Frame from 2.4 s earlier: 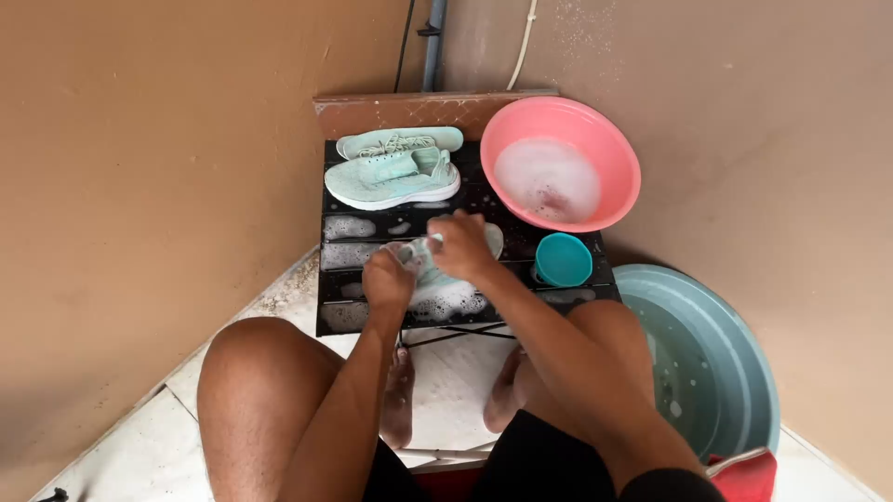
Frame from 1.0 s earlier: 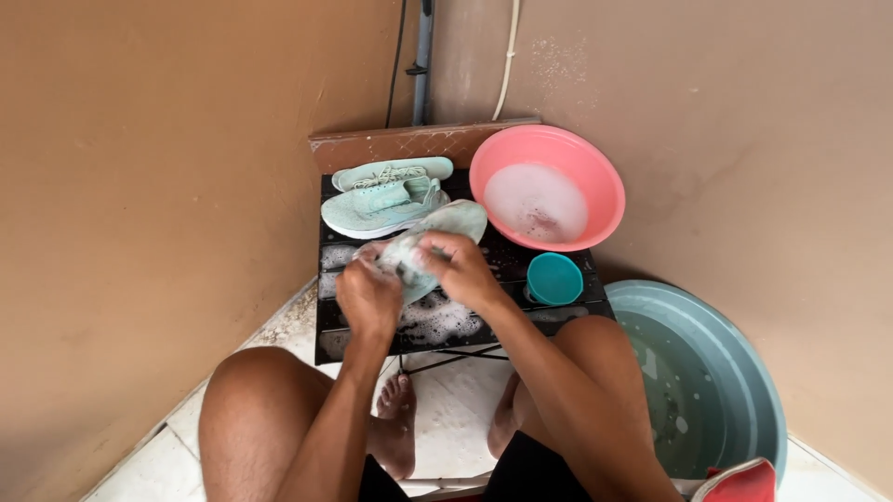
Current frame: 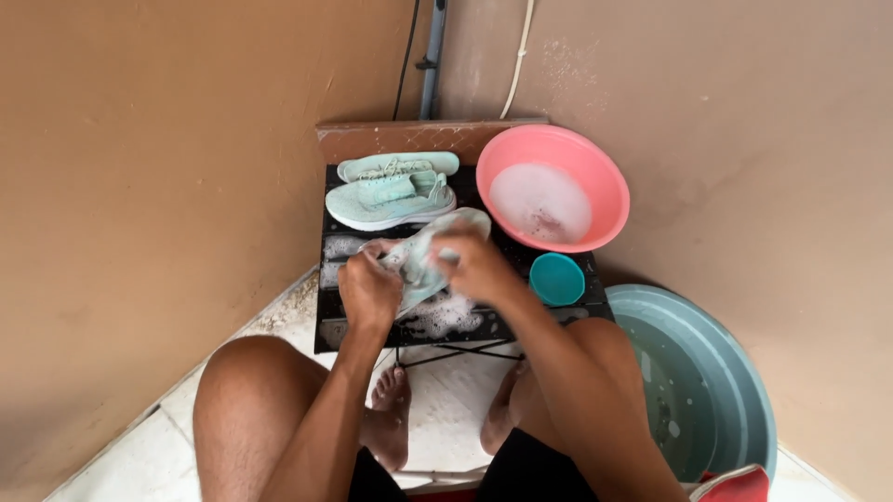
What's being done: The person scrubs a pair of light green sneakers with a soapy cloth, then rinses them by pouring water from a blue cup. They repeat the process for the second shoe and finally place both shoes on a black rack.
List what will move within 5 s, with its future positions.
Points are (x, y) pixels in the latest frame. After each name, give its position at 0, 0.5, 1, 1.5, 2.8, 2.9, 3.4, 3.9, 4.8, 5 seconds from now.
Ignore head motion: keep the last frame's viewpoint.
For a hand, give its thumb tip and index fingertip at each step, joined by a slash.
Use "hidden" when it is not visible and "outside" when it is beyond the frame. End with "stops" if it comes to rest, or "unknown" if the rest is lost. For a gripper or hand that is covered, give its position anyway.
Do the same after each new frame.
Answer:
light green sneaker without laces: (424, 259) (431, 271) (436, 274) (411, 289) (419, 281) (427, 277) (428, 283) (436, 280) (420, 276) (426, 269)
pale green scrub brush: (444, 254) (467, 239) (470, 236) hidden hidden hidden (413, 277) (384, 286) hidden hidden
left hand: (392, 273)/(400, 252) (404, 280)/(402, 270) (429, 312)/(416, 290) (436, 315)/(438, 312) (439, 307)/(440, 305) (444, 303)/(440, 308) (443, 304)/(441, 307) (437, 310)/(439, 312) (440, 304)/(438, 308) (434, 290)/(429, 285)
right hand: (436, 263)/(435, 267) (456, 234)/(455, 237) (461, 229)/(464, 235) (420, 256)/(429, 260) (424, 260)/(428, 262) (445, 252)/(451, 249) (404, 273)/(409, 276) (373, 283)/(379, 289) (419, 251)/(427, 251) (447, 221)/(460, 224)

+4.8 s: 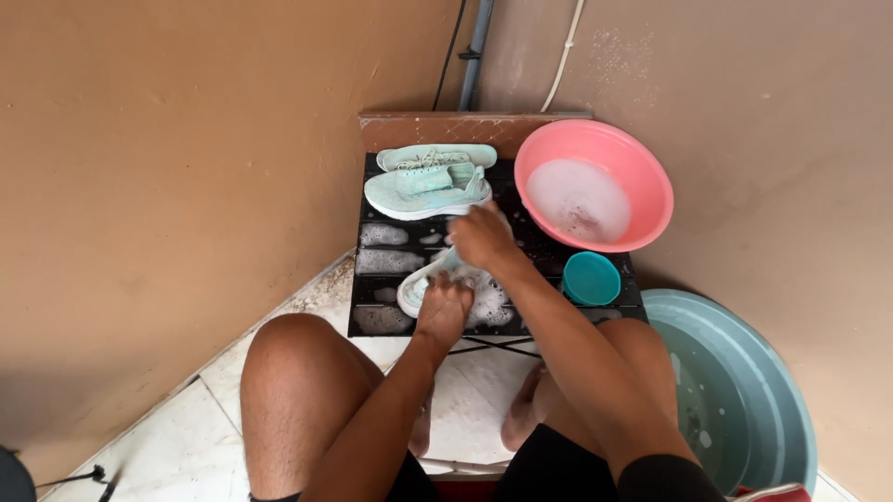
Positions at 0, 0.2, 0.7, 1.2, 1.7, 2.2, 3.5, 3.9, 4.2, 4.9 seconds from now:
light green sneaker without laces: (446, 265) (452, 259) (456, 269) (456, 265) (454, 268) (460, 265) (450, 273) (450, 273) (455, 273) (458, 281)
pale green scrub brush: hidden hidden (495, 247) (491, 248) (468, 273) (428, 303) (453, 264) (472, 238) (461, 248) (456, 256)
left hand: (465, 294)/(462, 298) (459, 280)/(454, 274) (433, 253)/(439, 248) (450, 275)/(441, 247) (446, 253)/(439, 244) (439, 254)/(434, 250) (438, 249)/(436, 247) (437, 251)/(437, 249) (438, 248)/(435, 249) (435, 259)/(433, 250)
right hand: (447, 240)/(454, 241) (477, 212)/(489, 216) (489, 249)/(478, 245) (489, 246)/(495, 250) (467, 279)/(460, 285) (424, 309)/(422, 314) (444, 268)/(441, 269) (464, 239)/(466, 241) (455, 247)/(451, 251) (450, 258)/(446, 259)

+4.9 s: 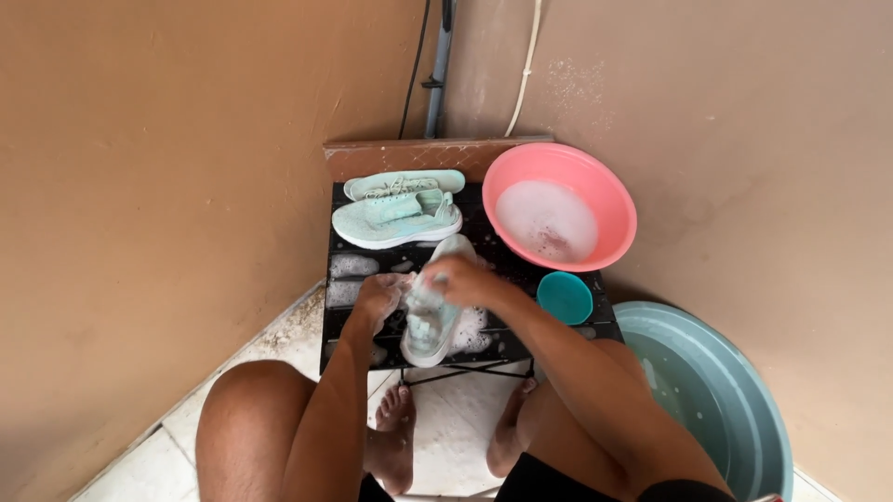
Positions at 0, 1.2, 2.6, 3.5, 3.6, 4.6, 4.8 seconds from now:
light green sneaker without laces: (435, 307) (447, 287) (453, 291) (447, 270) (451, 266) (451, 298) (466, 304)
pale green scrub brush: (431, 283) (480, 261) (484, 267) (491, 236) (491, 231) (495, 221) (488, 220)
left hand: (411, 286)/(409, 277) (441, 260)/(449, 251) (443, 256)/(460, 250) (425, 237)/(420, 206) (442, 262)/(445, 230) (486, 281)/(462, 259) (478, 262)/(466, 247)
right hand: (425, 286)/(421, 286) (468, 268)/(490, 281) (479, 256)/(493, 283) (451, 285)/(485, 233) (460, 283)/(480, 224) (481, 254)/(481, 222) (486, 236)/(481, 222)

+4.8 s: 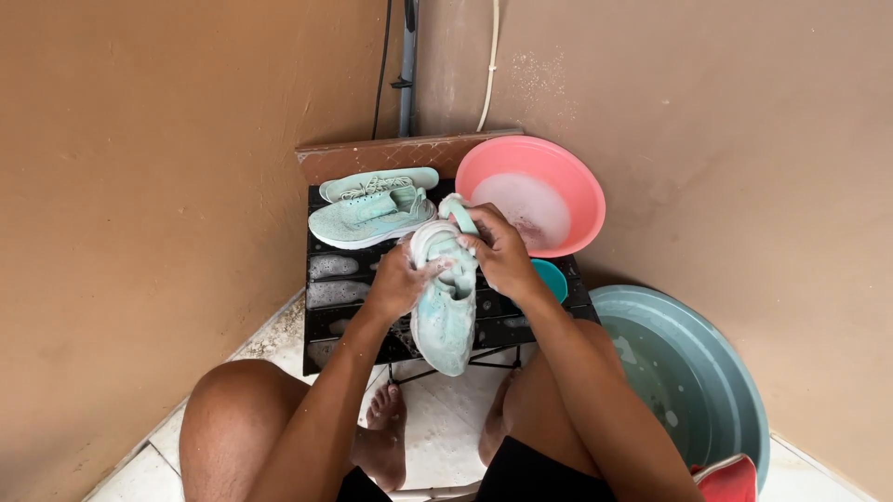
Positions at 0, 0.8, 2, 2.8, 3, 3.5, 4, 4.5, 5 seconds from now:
light green sneaker without laces: (444, 298) (441, 309) (433, 287) (429, 254) (428, 256) (424, 260) (424, 291) (423, 302) (410, 281)
pale green scrub brush: (459, 216) (455, 252) (464, 252) (464, 246) (457, 241) (456, 247) (482, 234) (516, 221) (512, 219)
left hand: (453, 257)/(441, 244) (439, 281)/(426, 255) (426, 268)/(421, 228) (426, 250)/(414, 220) (429, 260)/(418, 227) (427, 260)/(414, 225) (405, 271)/(383, 251) (387, 279)/(350, 263) (506, 332)/(488, 298)
right hand: (458, 232)/(453, 219) (443, 252)/(454, 261) (447, 252)/(462, 269) (455, 234)/(460, 263) (463, 228)/(459, 255) (460, 232)/(454, 245) (480, 220)/(486, 218) (514, 205)/(521, 202) (516, 228)/(518, 237)

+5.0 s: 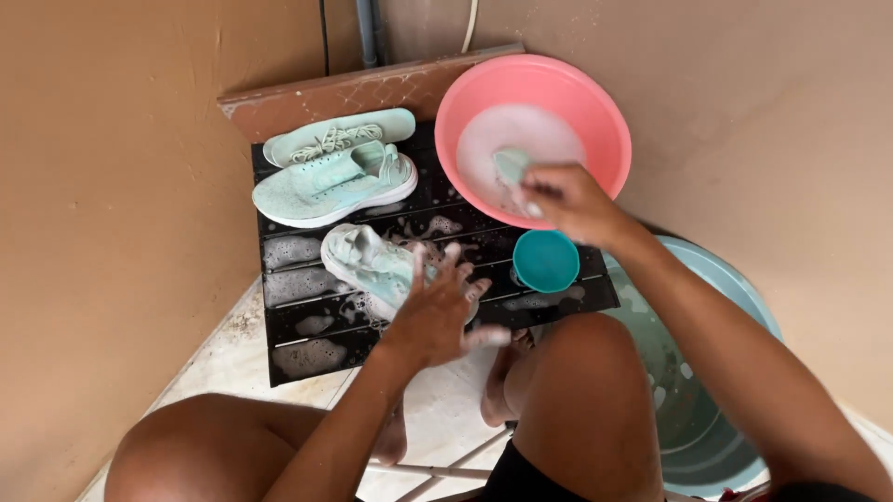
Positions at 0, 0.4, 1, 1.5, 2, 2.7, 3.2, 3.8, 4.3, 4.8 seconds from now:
light green sneaker without laces: (388, 272) (387, 279) (386, 301) (381, 322) (380, 324) (380, 311) (382, 317) (409, 292) (404, 290) (405, 314)
teal plastic cup: (546, 261) (542, 257) (489, 243) (456, 185) (441, 172) (441, 157) (424, 163) (449, 151) (437, 163) (417, 194)
left hand: (510, 335)/(486, 283) (445, 307)/(464, 280) (420, 249)/(370, 203) (417, 253)/(383, 231) (422, 249)/(420, 198) (390, 202)/(410, 178) (395, 237)/(392, 189) (449, 230)/(423, 187) (442, 232)/(428, 190) (447, 259)/(438, 204)
right hand: (520, 194)/(523, 206) (556, 258)/(551, 236) (512, 244)/(486, 222) (500, 172)/(475, 151) (486, 177)/(461, 159) (475, 160)/(451, 103) (477, 150)/(457, 99) (485, 147)/(472, 101) (472, 146)/(456, 97) (470, 179)/(422, 109)

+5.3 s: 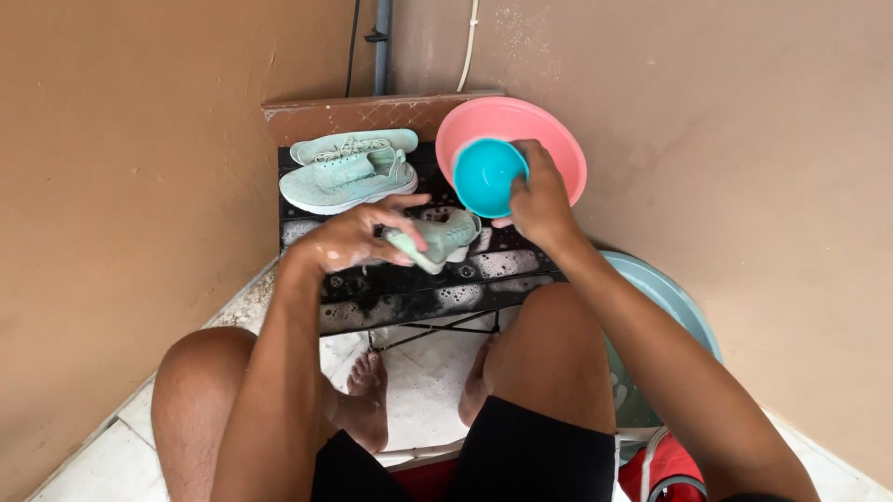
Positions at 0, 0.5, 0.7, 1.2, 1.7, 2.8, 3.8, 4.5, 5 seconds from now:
light green sneaker without laces: (435, 237) (423, 252) (436, 245) (436, 245) (436, 245) (424, 259) (414, 261) (411, 264) (405, 267)
teal plastic cup: (490, 177) (488, 219) (545, 221) (599, 318) (545, 346) (490, 216) (488, 214) (475, 208) (594, 305)
left hand: (414, 266)/(424, 247) (368, 289)/(371, 238) (395, 283)/(388, 209) (566, 296)/(572, 270) (566, 300)/(574, 272) (422, 243)/(417, 237) (436, 237)/(449, 226) (461, 238)/(455, 235) (552, 288)/(558, 258)
right hand: (523, 172)/(514, 144) (500, 206)/(489, 207) (568, 209)/(559, 211) (616, 323)/(616, 305) (554, 352)/(551, 344) (508, 228)/(497, 205) (507, 223)/(497, 192) (500, 229)/(483, 180) (604, 312)/(613, 297)

